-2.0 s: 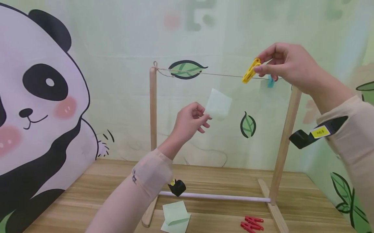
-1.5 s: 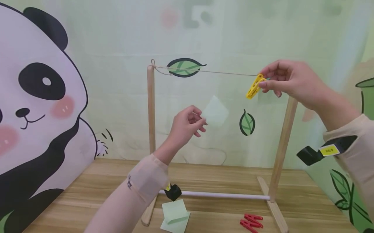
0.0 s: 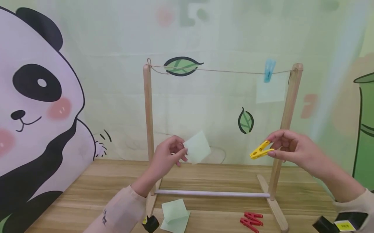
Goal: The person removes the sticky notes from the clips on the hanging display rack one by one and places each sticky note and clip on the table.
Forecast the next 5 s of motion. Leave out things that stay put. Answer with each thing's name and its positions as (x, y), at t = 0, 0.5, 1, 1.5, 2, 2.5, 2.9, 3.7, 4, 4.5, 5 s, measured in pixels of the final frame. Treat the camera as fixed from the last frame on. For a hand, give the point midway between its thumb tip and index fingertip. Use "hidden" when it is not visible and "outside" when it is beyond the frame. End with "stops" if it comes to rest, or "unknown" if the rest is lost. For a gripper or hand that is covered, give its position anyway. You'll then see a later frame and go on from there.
yellow clothespin: (261, 150) (261, 172) (259, 199) (255, 216) (252, 225) (254, 227) (255, 229) stops
pale green sticky note: (197, 147) (193, 162) (189, 179) (184, 188) (179, 199) (176, 204) (174, 208) (173, 209) (173, 209) (174, 212) (174, 212)
left hand: (185, 145) (180, 160) (177, 174) (172, 183) (168, 190) (165, 195) (164, 199) (163, 199) (163, 198) (163, 196) (169, 186)
right hand: (259, 145) (259, 165) (257, 188) (253, 207) (249, 215) (250, 217) (252, 221) (252, 227) (252, 226) (254, 226) (260, 209)

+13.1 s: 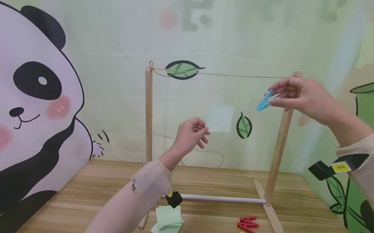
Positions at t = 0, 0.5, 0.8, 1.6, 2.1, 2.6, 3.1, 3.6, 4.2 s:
blue clothespin: (265, 101) (267, 122) (267, 135) (268, 162) (268, 179) (266, 200) (266, 213) (263, 222) (264, 229)
pale green sticky note: (220, 119) (212, 132) (207, 141) (193, 159) (186, 171) (180, 185) (175, 195) (173, 206) (170, 212)
left hand: (204, 128) (197, 140) (192, 147) (180, 162) (172, 171) (167, 183) (163, 191) (162, 198) (159, 201)
right hand: (262, 100) (262, 120) (262, 132) (265, 156) (266, 172) (263, 191) (262, 205) (257, 213) (258, 221)

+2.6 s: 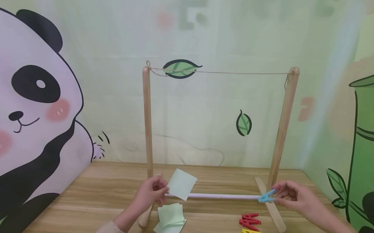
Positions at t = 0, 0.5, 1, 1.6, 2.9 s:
blue clothespin: (267, 197) (267, 210) (264, 219) (266, 226) (264, 232)
pale green sticky note: (181, 184) (176, 194) (174, 205) (172, 211) (172, 214)
left hand: (168, 182) (164, 190) (163, 197) (160, 201) (160, 203)
right hand: (264, 188) (263, 202) (258, 210) (260, 218) unknown

